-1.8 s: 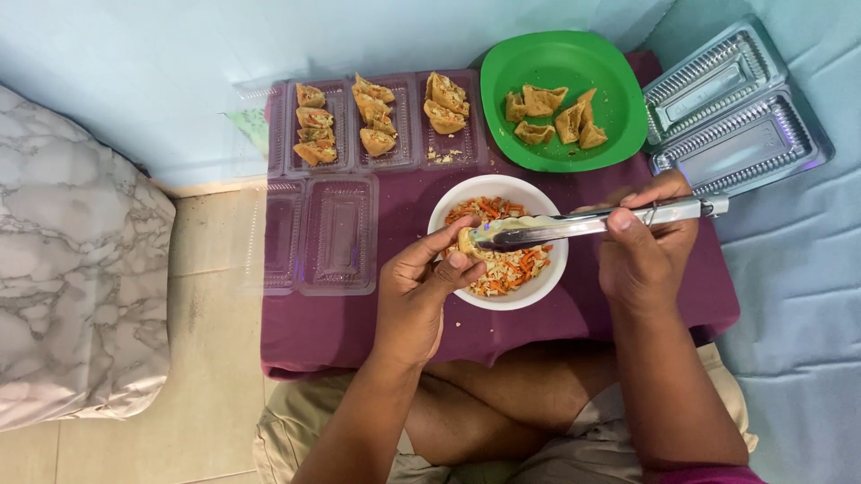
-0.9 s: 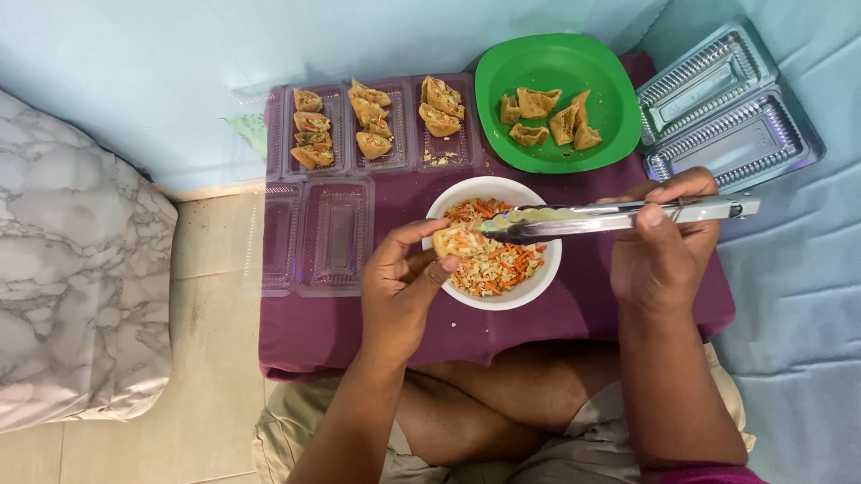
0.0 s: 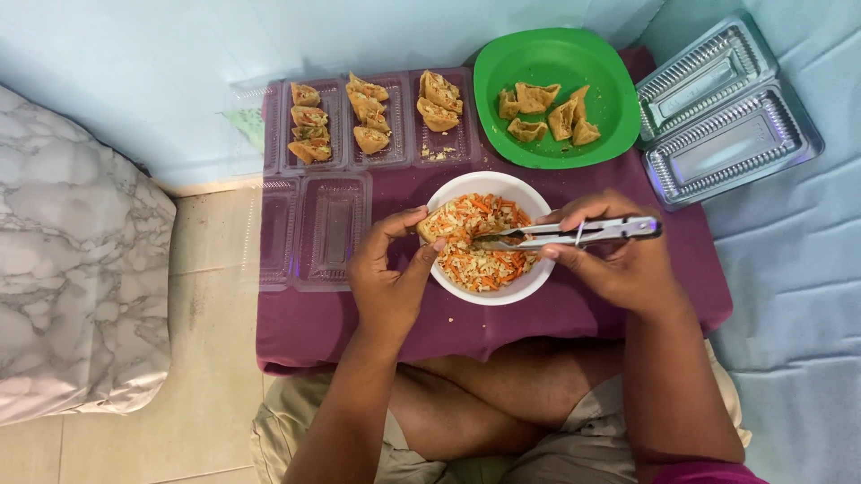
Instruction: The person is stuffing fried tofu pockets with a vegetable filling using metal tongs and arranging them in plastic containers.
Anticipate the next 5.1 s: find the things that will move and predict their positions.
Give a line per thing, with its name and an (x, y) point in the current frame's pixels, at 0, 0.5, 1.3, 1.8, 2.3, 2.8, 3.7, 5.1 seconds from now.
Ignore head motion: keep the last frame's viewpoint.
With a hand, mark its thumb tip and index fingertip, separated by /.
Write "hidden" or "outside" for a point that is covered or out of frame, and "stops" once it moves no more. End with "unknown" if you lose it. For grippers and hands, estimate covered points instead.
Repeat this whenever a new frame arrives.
metal tongs: (572, 234) (595, 224) (592, 220) (571, 252) (577, 225) (593, 267) (606, 255) (570, 248)
left hand: (442, 241)/(422, 217) (440, 239)/(420, 218) (441, 240)/(421, 219) (441, 240)/(421, 219) (440, 240)/(420, 219) (435, 238)/(420, 217) (439, 243)/(414, 218) (440, 246)/(417, 235)
right hand: (538, 253)/(564, 232) (576, 242)/(610, 214) (557, 227)/(591, 219) (541, 268)/(563, 254) (540, 234)/(570, 225) (566, 294)/(588, 266) (570, 279)/(593, 254) (541, 261)/(560, 245)

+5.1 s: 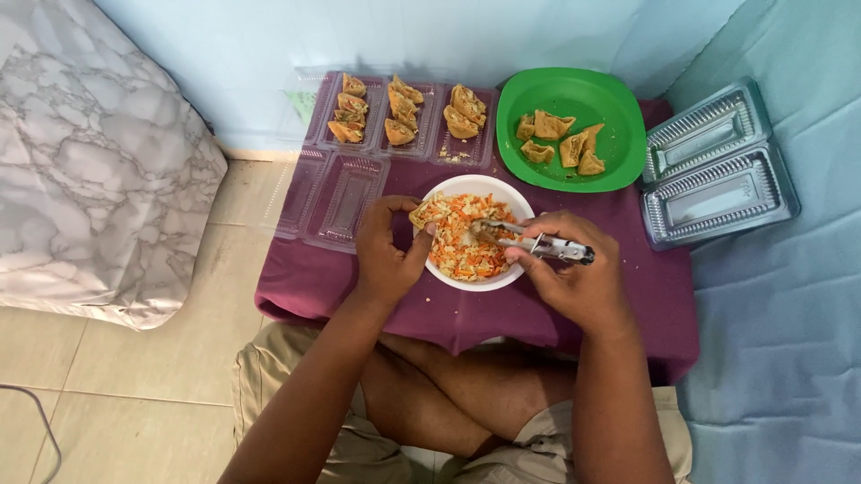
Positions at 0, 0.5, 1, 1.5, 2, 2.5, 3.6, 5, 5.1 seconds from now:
metal tongs: (535, 243) (531, 254) (556, 249) (533, 247) (533, 240) (582, 222) (559, 217) (541, 216) (541, 216)
fried tofu pocket: (428, 214) (427, 211) (428, 214) (430, 212) (432, 214) (443, 220) (446, 229) stops
left hand: (429, 225)/(413, 211) (429, 225)/(412, 210) (432, 228)/(413, 212) (431, 226)/(414, 212) (432, 227)/(416, 211) (448, 234)/(429, 217) (448, 236)/(441, 217) (454, 240)/(444, 215) (454, 241)/(444, 213)
right hand: (509, 250)/(528, 239) (503, 260)/(520, 251) (527, 262)/(550, 247) (511, 255)/(527, 246) (508, 247)/(525, 241) (577, 227)/(611, 223) (570, 211)/(591, 205) (555, 211)/(574, 207) (551, 212)/(571, 207)

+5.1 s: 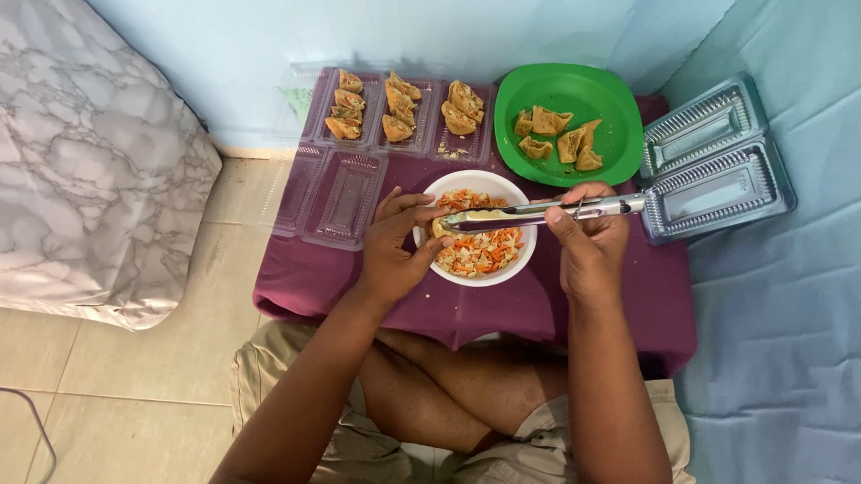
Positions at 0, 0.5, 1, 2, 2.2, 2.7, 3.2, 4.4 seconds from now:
metal tongs: (542, 214) (576, 221) (560, 218) (603, 212) (544, 218) (536, 216) stops
fried tofu pocket: (444, 226) (445, 225) (445, 227) (445, 219) (446, 220) (443, 214) (475, 220) (479, 230)
left hand: (454, 239)/(444, 211) (453, 237)/(442, 213) (453, 237)/(443, 215) (452, 231)/(440, 208) (450, 231)/(440, 208) (450, 225)/(439, 202) (473, 233)/(469, 210) (475, 255)/(446, 184)
right hand: (551, 210)/(571, 205) (587, 222)/(613, 214) (566, 216)/(588, 208) (596, 218)/(630, 203) (536, 227)/(580, 161) (534, 219)/(591, 163) (482, 245)/(489, 206) (487, 251)/(495, 220)

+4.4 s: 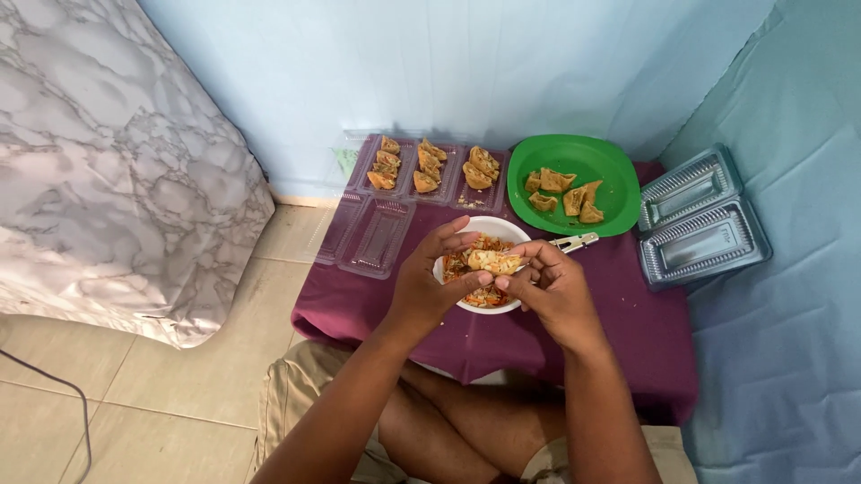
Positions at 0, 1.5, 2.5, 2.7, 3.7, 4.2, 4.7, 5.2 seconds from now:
fried tofu pocket: (494, 262) (496, 256) (480, 249) (480, 248) (480, 250) stops
left hand: (489, 280)/(467, 221) (486, 273)/(483, 243) (484, 268)/(468, 248) (483, 268)/(467, 249) (479, 271)/(466, 252) (472, 272)/(459, 252) stops
right hand: (500, 282)/(508, 256) (502, 277)/(512, 251) (488, 277)/(489, 240) (488, 282)/(483, 243) (482, 286)/(475, 252) (490, 285)/(481, 250) (487, 288)/(478, 256) (485, 289)/(484, 252)

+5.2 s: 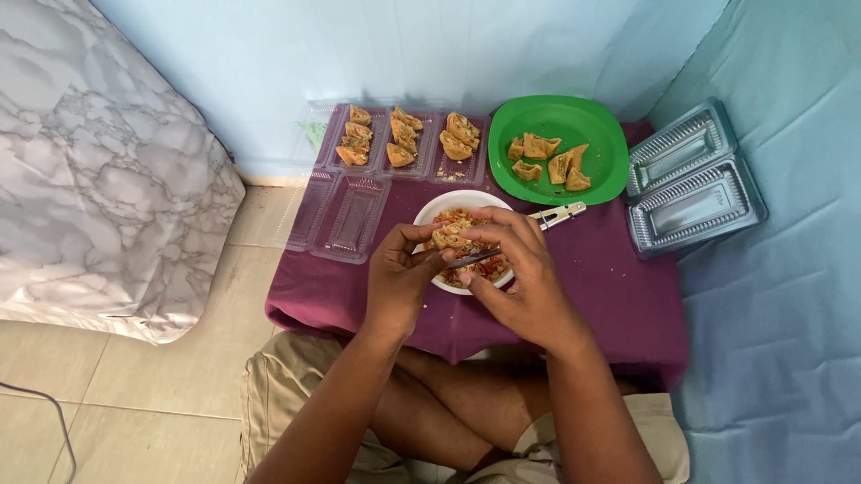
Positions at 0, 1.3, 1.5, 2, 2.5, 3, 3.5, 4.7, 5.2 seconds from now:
fried tofu pocket: (451, 235) (449, 236) (449, 234) (450, 236) (447, 232) (446, 228) (452, 234) (468, 234) (471, 234)
left hand: (450, 256)/(435, 235) (448, 255)/(434, 233) (445, 254)/(431, 232) (446, 251)/(432, 231) (444, 251)/(432, 230) (442, 249)/(426, 227) (462, 253)/(437, 248) (468, 257)/(456, 222) (474, 265)/(458, 224)
right hand: (461, 273)/(457, 234) (462, 272)/(456, 228) (478, 262)/(476, 216) (463, 267)/(460, 224) (456, 273)/(445, 235) (461, 274)/(459, 229) (447, 261)/(470, 250) (478, 257)/(486, 221) (481, 249)/(484, 214)

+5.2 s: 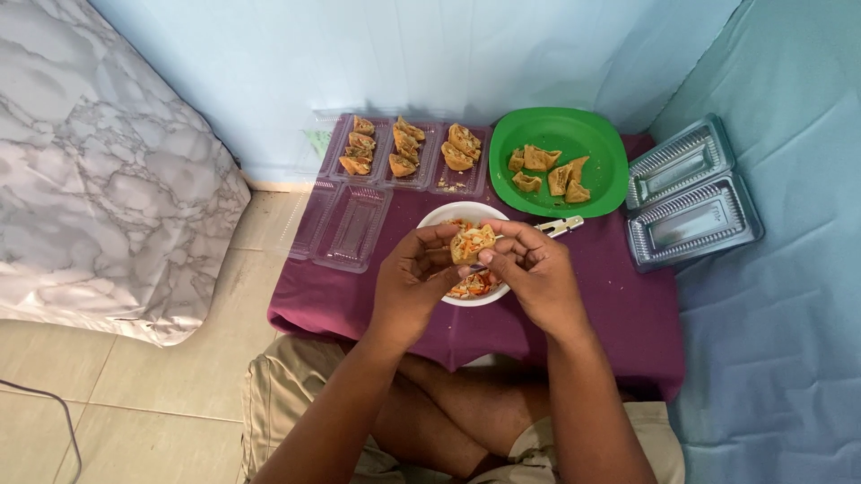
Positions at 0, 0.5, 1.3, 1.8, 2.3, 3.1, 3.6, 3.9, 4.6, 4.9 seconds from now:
fried tofu pocket: (472, 243) (466, 241) (464, 241) (464, 245) (464, 252) (469, 239) (469, 239) (460, 230) (450, 234) (448, 233)
left hand: (475, 274)/(460, 233) (469, 264)/(460, 223) (463, 261)/(451, 227) (451, 251)/(448, 228) (446, 264)/(452, 239) (437, 231)/(453, 230) (450, 244)/(453, 229) (446, 243)/(445, 217) (433, 240)/(433, 217) (434, 239)/(433, 220)
right hand: (482, 258)/(485, 224) (477, 260)/(488, 224) (478, 264)/(489, 234) (475, 268)/(485, 237) (475, 273)/(482, 242) (483, 258)/(489, 225) (491, 246)/(493, 212) (470, 270)/(466, 214) (436, 288)/(442, 225) (436, 290)/(442, 225)

